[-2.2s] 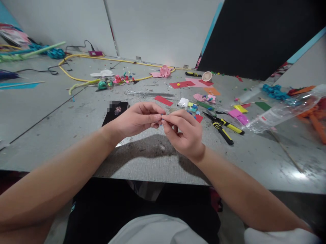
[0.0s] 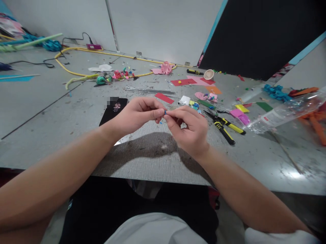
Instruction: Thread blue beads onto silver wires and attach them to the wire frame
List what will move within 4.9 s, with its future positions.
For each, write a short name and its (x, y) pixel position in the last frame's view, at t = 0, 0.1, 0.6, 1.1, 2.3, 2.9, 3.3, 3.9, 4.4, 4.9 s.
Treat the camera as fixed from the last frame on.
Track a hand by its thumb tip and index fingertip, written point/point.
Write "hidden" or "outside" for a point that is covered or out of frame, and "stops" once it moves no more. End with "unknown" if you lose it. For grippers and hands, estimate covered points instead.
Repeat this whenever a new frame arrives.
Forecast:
small blue clay bead: (166, 113) hidden hidden hidden (162, 120) stops
left hand: (168, 113)/(164, 118) (168, 112)/(164, 118) (168, 116)/(166, 120) (170, 128)/(165, 131) (162, 121)/(158, 126) (160, 121)/(160, 123) (161, 122)/(162, 125) (166, 127)/(165, 128) (161, 125)/(160, 128) (163, 122)/(163, 125)
right hand: (168, 116)/(165, 118) (168, 115)/(165, 118) (165, 116)/(163, 118) (170, 127)/(166, 129) (165, 132)/(165, 135) (164, 130)/(169, 132) (166, 127)/(169, 131) (167, 127)/(164, 129) (180, 118)/(181, 124) (169, 127)/(167, 129)

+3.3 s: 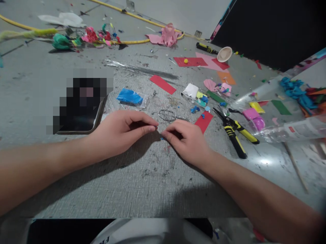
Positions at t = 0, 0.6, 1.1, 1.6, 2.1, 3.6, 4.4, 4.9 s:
left hand: (156, 128)/(157, 130) (163, 139)/(162, 139) (156, 131)/(154, 133) (160, 131)/(158, 133) (168, 143)/(161, 145) (162, 136)/(160, 138) (160, 140)/(162, 143) (164, 124)/(157, 134)
right hand: (162, 133)/(166, 138) (165, 139)/(159, 141) (185, 125)/(185, 135) (167, 138)/(165, 142) (167, 146)/(157, 148) (172, 124)/(170, 126) (167, 132)/(166, 137) (164, 133)/(163, 136)

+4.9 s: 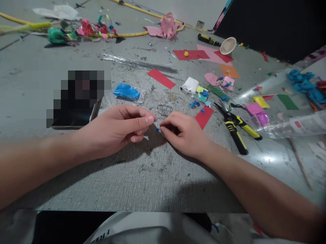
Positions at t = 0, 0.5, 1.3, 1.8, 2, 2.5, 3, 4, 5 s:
small blue clay bead: (158, 128) (158, 127) (158, 125) (158, 126) (159, 127) (160, 130) (160, 132) (159, 136) (154, 144)
left hand: (160, 119)/(152, 130) (161, 121)/(151, 127) (163, 126)/(151, 133) (164, 127)/(153, 133) (165, 128)/(153, 135) (166, 134)/(158, 133) (166, 136)/(162, 134) (163, 141)/(163, 145) (149, 121)/(148, 125)
right hand: (161, 129)/(160, 131) (160, 131)/(160, 134) (164, 132)/(156, 133) (163, 132)/(154, 131) (165, 133)/(153, 130) (163, 132)/(158, 129) (162, 136)/(158, 135) (161, 139)/(165, 133) (168, 129)/(166, 131)

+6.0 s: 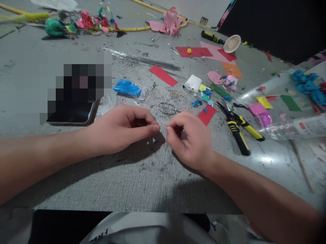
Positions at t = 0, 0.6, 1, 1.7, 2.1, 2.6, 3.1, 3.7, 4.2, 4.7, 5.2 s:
small blue clay bead: (154, 140) (154, 140) (154, 140) hidden hidden hidden (156, 142) (157, 132) (159, 123) (160, 128) (160, 129)
left hand: (159, 129)/(156, 136) (156, 122)/(154, 125) (161, 132)/(156, 139) (158, 134)/(154, 141) (159, 134)/(154, 141) (157, 132)/(156, 135) (153, 140)/(160, 144) unknown
right hand: (169, 130)/(168, 134) (162, 133)/(165, 137) (164, 137)/(153, 136) (158, 136)/(156, 136) (153, 140)/(161, 134) (160, 127)/(162, 127) (164, 128)/(165, 131) (165, 127)/(163, 125) (166, 131)/(160, 129) (164, 133)/(159, 132) (163, 132)/(159, 133)

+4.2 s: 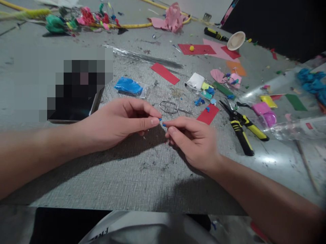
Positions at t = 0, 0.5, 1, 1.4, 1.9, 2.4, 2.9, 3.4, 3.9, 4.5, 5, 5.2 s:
small blue clay bead: (160, 121) (161, 127) (161, 127) (161, 128) (162, 128) (161, 124) (160, 123) (158, 129) (156, 134) stops
small blue clay bead: (164, 125) hidden hidden hidden hidden hidden hidden hidden (152, 123) (158, 124) (162, 124) (164, 125)
left hand: (161, 123)/(158, 124) (162, 127)/(161, 130) (163, 129)/(160, 132) (162, 130)/(160, 132) (162, 129)/(158, 131) (160, 125)/(162, 126) (159, 123)/(157, 126) (153, 131)/(157, 136) (141, 110)/(143, 105) (151, 123)/(152, 126) (158, 121)/(156, 126) (161, 124)/(158, 130)
right hand: (167, 130)/(162, 128) (165, 132)/(160, 131) (165, 130)/(160, 132) (164, 132)/(160, 132) (164, 132)/(159, 130) (164, 136)/(159, 128) (165, 137)/(158, 131) (172, 128)/(167, 129) (171, 128)/(167, 130) (169, 128)/(164, 130) (166, 129)/(162, 130) (166, 129)/(160, 131)

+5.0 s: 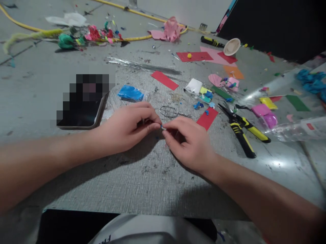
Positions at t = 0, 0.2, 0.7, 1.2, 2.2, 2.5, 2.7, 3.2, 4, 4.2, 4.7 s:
small blue clay bead: (157, 137) (157, 137) (157, 137) (157, 137) (164, 127) (161, 126) stops
small blue clay bead: (163, 128) (164, 129) hidden hidden hidden hidden hidden hidden hidden (150, 127) hidden
left hand: (159, 125)/(157, 129) (162, 128)/(159, 134) (163, 132)/(160, 138) (156, 122)/(153, 126) (161, 129)/(163, 130) (159, 128)/(157, 134) (154, 122)/(154, 126) (152, 125)/(153, 129) (150, 125)/(147, 129) (150, 119)/(146, 125) (160, 133)/(151, 145)
right hand: (166, 132)/(162, 134) (167, 132)/(161, 134) (167, 135)/(162, 139) (175, 126)/(176, 131) (165, 133)/(166, 134) (168, 132)/(168, 135) (175, 125)/(177, 129) (173, 126)/(177, 132) (167, 131)/(165, 133) (169, 130)/(163, 132) (162, 139)/(155, 140)

